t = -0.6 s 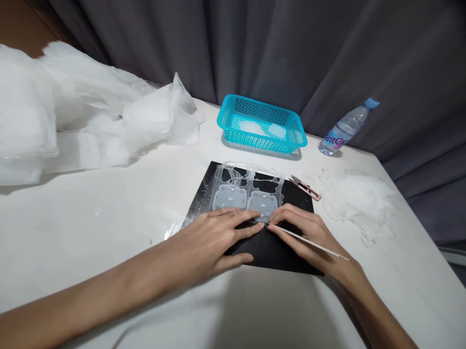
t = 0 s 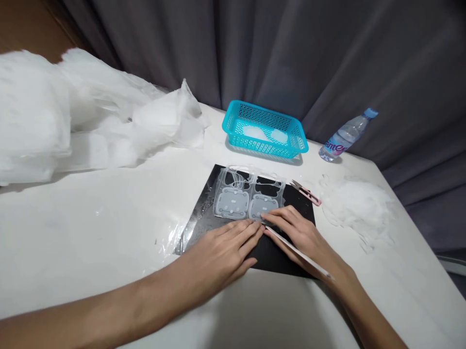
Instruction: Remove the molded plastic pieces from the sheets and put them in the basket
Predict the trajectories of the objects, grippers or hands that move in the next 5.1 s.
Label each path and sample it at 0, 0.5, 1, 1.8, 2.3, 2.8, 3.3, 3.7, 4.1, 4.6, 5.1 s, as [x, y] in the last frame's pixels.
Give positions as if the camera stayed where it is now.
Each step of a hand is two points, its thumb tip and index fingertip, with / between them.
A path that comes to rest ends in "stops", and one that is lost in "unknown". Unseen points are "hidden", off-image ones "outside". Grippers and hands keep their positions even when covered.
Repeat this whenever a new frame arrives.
white craft knife: [297, 253] [317, 213] [317, 242] [302, 237] [308, 228] [278, 219] [299, 219] [301, 231] [296, 234] [289, 241] [298, 232]
cut-out translucent plastic sheet: [250, 188] [260, 186] [258, 184] [257, 182] [259, 191] [258, 192] [265, 184] [265, 186] [265, 188] [263, 187] [267, 184]
square molded plastic piece: [263, 207] [253, 225] [246, 194] [259, 206] [257, 230] [265, 243] [261, 226] [259, 222] [258, 221] [252, 228] [251, 221]
square molded plastic piece: [232, 204] [250, 201] [246, 197] [238, 190] [242, 200] [248, 205] [257, 190] [256, 192] [256, 193] [254, 193] [257, 189]
left hand: [257, 259]/[266, 234] [258, 258]/[265, 230] [257, 190]/[262, 214] [265, 205]/[263, 204] [268, 226]/[265, 231] [263, 239]/[259, 251] [260, 224]/[262, 228] [257, 223]/[259, 228] [252, 228]/[262, 222] [259, 235]/[264, 235] [262, 220]/[257, 221]
right hand: [270, 230]/[260, 218] [295, 188]/[289, 186] [280, 216]/[271, 208] [275, 214]/[273, 221] [286, 206]/[279, 205] [263, 217]/[269, 220] [278, 200]/[274, 206] [275, 219]/[272, 227] [272, 220]/[269, 225] [267, 223]/[267, 232] [272, 217]/[268, 223]

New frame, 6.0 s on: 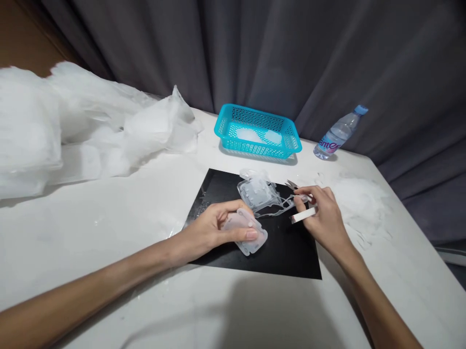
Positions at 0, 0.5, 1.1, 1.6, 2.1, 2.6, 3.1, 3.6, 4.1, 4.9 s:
white craft knife: [304, 214] [281, 260] [381, 197] [323, 233] [301, 242] [298, 244] [291, 255] [296, 256] [297, 249] [293, 256]
square molded plastic piece: [245, 232] [245, 222] hidden hidden hidden hidden hidden hidden hidden hidden
square molded plastic piece: [254, 194] [255, 193] [254, 203] [256, 215] [259, 212] stops
left hand: [260, 234]/[252, 229] [257, 220]/[254, 219] [254, 248]/[258, 217] [258, 263]/[258, 228] [258, 260]/[260, 231] [258, 266]/[263, 229] [256, 266]/[259, 232] stops
right hand: [298, 199]/[297, 197] [266, 228]/[263, 225] [376, 189]/[382, 193] [287, 217]/[284, 220] [272, 232]/[268, 233] [267, 234]/[264, 236] [266, 235]/[260, 239] [268, 237]/[261, 239] [269, 237]/[265, 238] [265, 235]/[261, 237]

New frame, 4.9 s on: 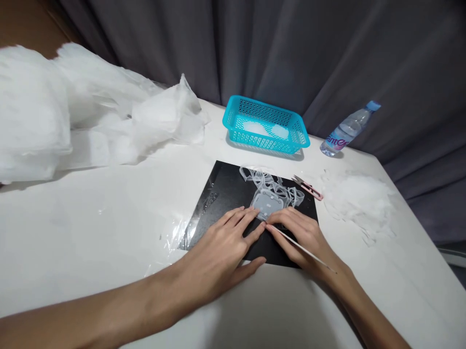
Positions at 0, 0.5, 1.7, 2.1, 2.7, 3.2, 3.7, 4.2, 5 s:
white craft knife: [300, 247] [305, 245] [289, 263] [293, 269] [296, 262] [364, 206] [308, 258] [328, 235] [297, 245]
cut-out translucent plastic sheet: [272, 185] [273, 185] [270, 188] [270, 189] [270, 191] [285, 192] [269, 189] [267, 187] [265, 186]
square molded plastic piece: [267, 204] [268, 203] hidden hidden [254, 214] [255, 211] [257, 207] [263, 203] [258, 209]
left hand: [260, 256]/[266, 223] [259, 254]/[266, 223] [268, 213]/[267, 220] [265, 211]/[261, 223] [258, 221]/[254, 226] [249, 216]/[245, 224] [263, 198]/[261, 215] [263, 202]/[268, 203] [266, 205]/[269, 207]
right hand: [272, 226]/[268, 228] [276, 227]/[271, 230] [267, 220]/[262, 211] [268, 224]/[262, 213] [275, 222]/[264, 212] [333, 182]/[323, 184] [272, 229]/[263, 219] [305, 206]/[294, 224] [279, 217]/[278, 224]

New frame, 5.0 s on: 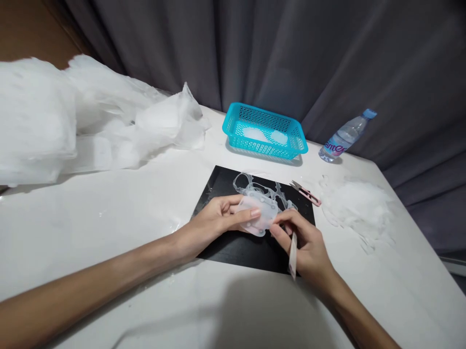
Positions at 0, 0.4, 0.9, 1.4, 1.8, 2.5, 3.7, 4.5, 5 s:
white craft knife: [293, 252] [296, 240] [297, 243] [278, 240] [284, 231] [295, 247] [251, 228] [382, 201] [372, 202]
cut-out translucent plastic sheet: [262, 192] [259, 192] [259, 199] [257, 198] [258, 200] [260, 204] [247, 198] [349, 199] hidden
square molded plastic piece: [256, 214] [252, 219] [247, 233] [252, 249] [256, 238] [259, 226] hidden hidden hidden
left hand: [263, 211]/[266, 212] [266, 220]/[264, 213] [265, 236]/[254, 237] [266, 240]/[263, 248] [261, 229]/[260, 239] [259, 230]/[261, 231] [241, 189]/[234, 193] [230, 183]/[225, 184] [217, 168]/[214, 167]
right hand: [276, 223]/[275, 230] [273, 222]/[269, 216] [279, 223]/[271, 221] [262, 225]/[264, 231] [270, 215]/[271, 223] [276, 219]/[278, 224] [252, 209]/[251, 205] [384, 188]/[397, 187] [375, 190]/[375, 178]

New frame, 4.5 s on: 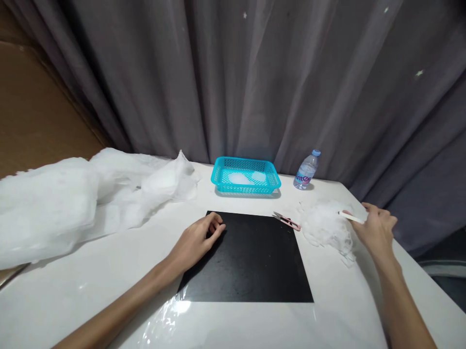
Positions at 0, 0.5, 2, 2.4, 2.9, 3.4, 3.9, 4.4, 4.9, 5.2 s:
white craft knife: [353, 217] [345, 220] [265, 292] [267, 296] [249, 211] [242, 214] [274, 242] [305, 236] [281, 232] [262, 251]
translucent sheet of molded pieces: hidden [166, 180] [226, 246] [225, 250] [224, 251] [224, 246] [239, 247] [256, 248] [257, 251] [244, 249]
folded white plastic sheet: hidden hidden [197, 208] [197, 206] [192, 203] [157, 207] [167, 205] [159, 188] [170, 201] [170, 201]
left hand: [225, 226]/[221, 227] [214, 215]/[212, 215] [253, 283]/[254, 284] [204, 208]/[200, 200] [198, 207]/[198, 202] [213, 222]/[220, 226] [199, 217]/[199, 196] [154, 188]/[150, 178] [236, 239]/[233, 226] [227, 218]/[230, 226]
right hand: [348, 206]/[361, 203] [341, 210]/[341, 199] [260, 263]/[250, 237] [262, 260]/[249, 252] [248, 199]/[249, 192] [226, 203]/[223, 199] [257, 227]/[255, 229] [277, 220]/[274, 218] [274, 221]/[273, 223] [257, 239]/[264, 214]

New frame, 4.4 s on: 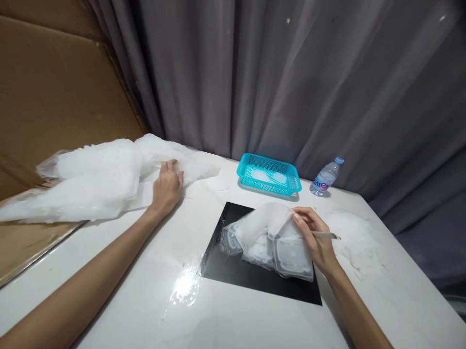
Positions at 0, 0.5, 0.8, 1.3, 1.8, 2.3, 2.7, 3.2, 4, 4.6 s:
white craft knife: [323, 236] [295, 229] [275, 244] [296, 218] [327, 214] [296, 222] [249, 212] [253, 223] [257, 219] [257, 217]
translucent sheet of molded pieces: [269, 240] [268, 244] [257, 239] [258, 261] [261, 249] [256, 256] [254, 260] [253, 265] [256, 262] [256, 260]
folded white plastic sheet: [189, 172] [202, 183] stops
left hand: [185, 171]/[181, 162] [253, 229]/[249, 216] [249, 207]/[249, 215] [239, 209]/[242, 216] unknown
right hand: [296, 216]/[292, 215] [290, 218]/[287, 221] [271, 232]/[280, 211] [290, 230]/[290, 244] [303, 219]/[303, 232] [285, 224]/[282, 214] [246, 231]/[238, 210] [251, 231]/[249, 226] [266, 218]/[253, 218] [255, 217]/[254, 221]

